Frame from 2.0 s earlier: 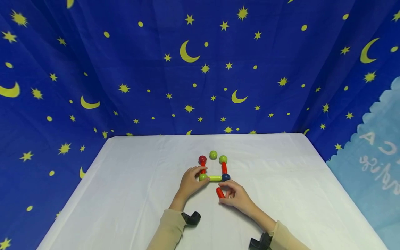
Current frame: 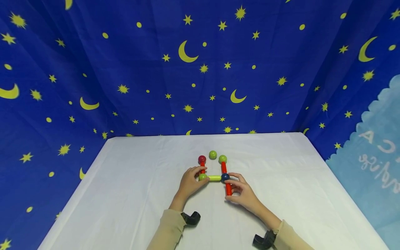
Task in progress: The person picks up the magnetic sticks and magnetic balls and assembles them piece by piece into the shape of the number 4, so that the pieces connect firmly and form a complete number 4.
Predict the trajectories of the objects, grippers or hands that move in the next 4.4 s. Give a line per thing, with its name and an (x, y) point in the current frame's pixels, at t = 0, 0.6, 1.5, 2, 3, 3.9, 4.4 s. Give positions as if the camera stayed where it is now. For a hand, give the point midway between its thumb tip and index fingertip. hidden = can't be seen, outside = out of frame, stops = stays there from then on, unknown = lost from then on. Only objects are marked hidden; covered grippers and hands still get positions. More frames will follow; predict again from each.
right hand: (223, 190) (223, 189) (229, 173) (226, 165) (220, 156) (212, 154) (212, 157)

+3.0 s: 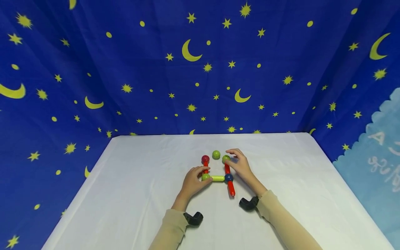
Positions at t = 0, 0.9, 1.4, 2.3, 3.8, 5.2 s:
green magnetic ball: (216, 154) (216, 154) (216, 155) (218, 158) (230, 160) (233, 184)
right hand: (224, 156) (216, 154) (216, 157) (216, 158) (228, 160) (230, 184)

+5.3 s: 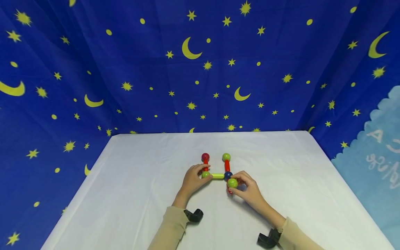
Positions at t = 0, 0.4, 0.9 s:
green magnetic ball: (233, 183) (232, 190) (231, 197)
right hand: (229, 184) (228, 191) (227, 198)

